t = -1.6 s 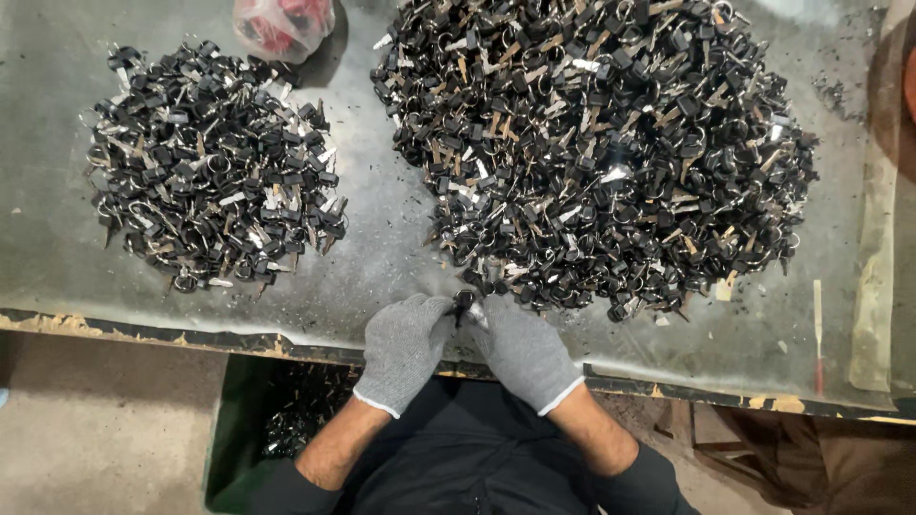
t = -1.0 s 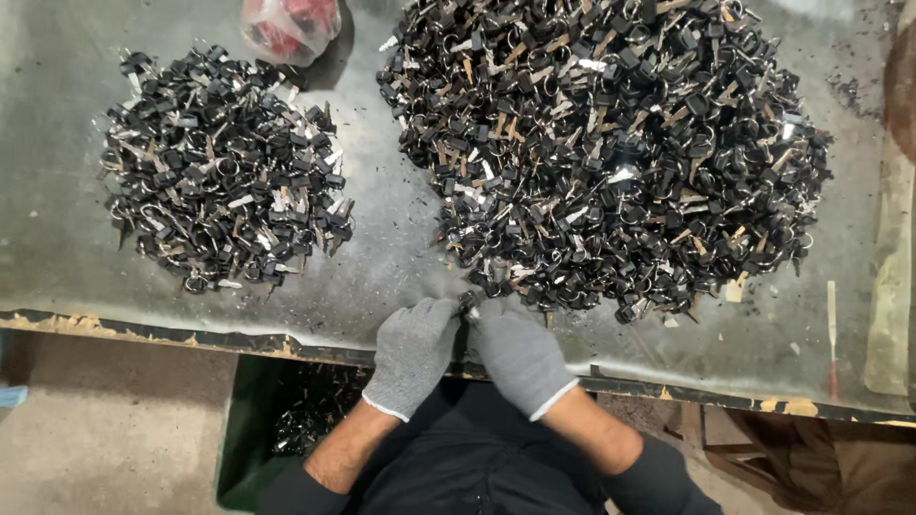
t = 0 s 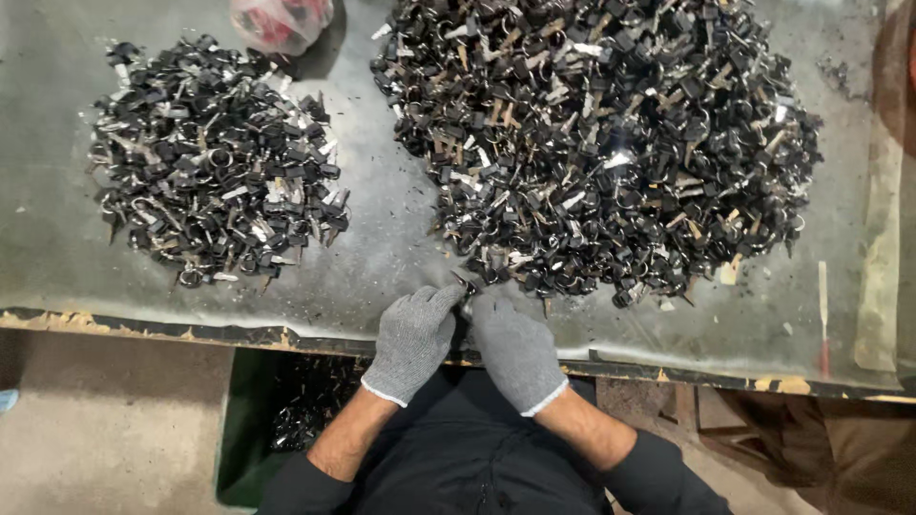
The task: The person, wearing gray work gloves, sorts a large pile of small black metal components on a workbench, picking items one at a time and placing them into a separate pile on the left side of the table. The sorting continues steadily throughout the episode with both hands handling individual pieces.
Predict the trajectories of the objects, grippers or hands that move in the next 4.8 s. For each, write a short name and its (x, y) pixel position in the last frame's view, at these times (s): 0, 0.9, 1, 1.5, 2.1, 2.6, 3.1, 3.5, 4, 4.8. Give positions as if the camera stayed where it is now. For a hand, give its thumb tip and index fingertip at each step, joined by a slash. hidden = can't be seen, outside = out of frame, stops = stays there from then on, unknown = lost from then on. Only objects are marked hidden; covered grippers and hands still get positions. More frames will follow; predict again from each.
small metal trimming blade: (469, 308) (483, 295) (495, 283) (471, 303) (474, 294) (490, 320) (491, 309) (476, 297) (476, 292) (496, 285)
left hand: (447, 314)/(457, 287) (450, 316)/(441, 305) (447, 314)/(440, 306) (447, 315)/(440, 314) (447, 310)/(439, 311) (439, 305)/(452, 272) (457, 301)/(450, 268) (447, 304)/(453, 286) (450, 302)/(461, 273) (449, 301)/(440, 258)
right hand: (474, 322)/(483, 314) (484, 312)/(499, 309) (490, 302)/(508, 299) (470, 323)/(474, 290) (468, 323)/(479, 302) (488, 338)/(483, 278) (491, 332)/(502, 308) (469, 311)/(479, 288) (489, 301)/(491, 285) (492, 299)/(506, 292)

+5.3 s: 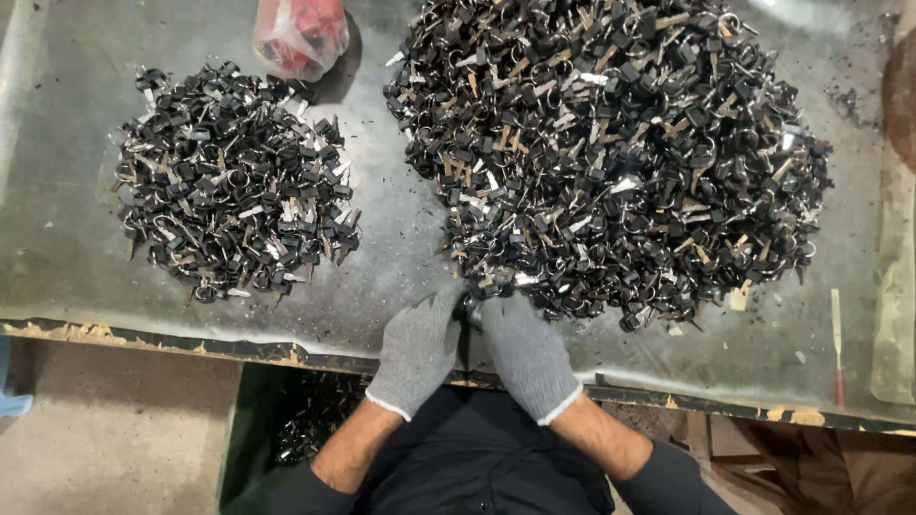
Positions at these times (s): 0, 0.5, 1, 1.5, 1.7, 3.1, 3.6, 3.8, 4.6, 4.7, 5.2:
small metal trimming blade: (478, 312) (475, 317) (477, 318) (480, 312) (481, 305) (480, 330) (493, 321) (487, 318) (482, 342) stops
left hand: (449, 325)/(456, 290) (446, 330)/(454, 303) (447, 331)/(456, 311) (449, 326)/(458, 302) (449, 319)/(450, 291) (462, 341)/(458, 328) (467, 334)/(459, 335) (464, 329)/(457, 331) (466, 298)/(462, 283) (443, 291)/(437, 271) (482, 321)/(477, 305)
right hand: (496, 327)/(499, 318) (474, 338)/(485, 325) (486, 333)/(498, 317) (487, 326)/(497, 310) (483, 328)/(490, 320) (489, 340)/(502, 337) (484, 343)/(495, 311) (488, 336)/(500, 304) (485, 364)/(497, 331) (483, 362)/(500, 326) (486, 362)/(502, 322)

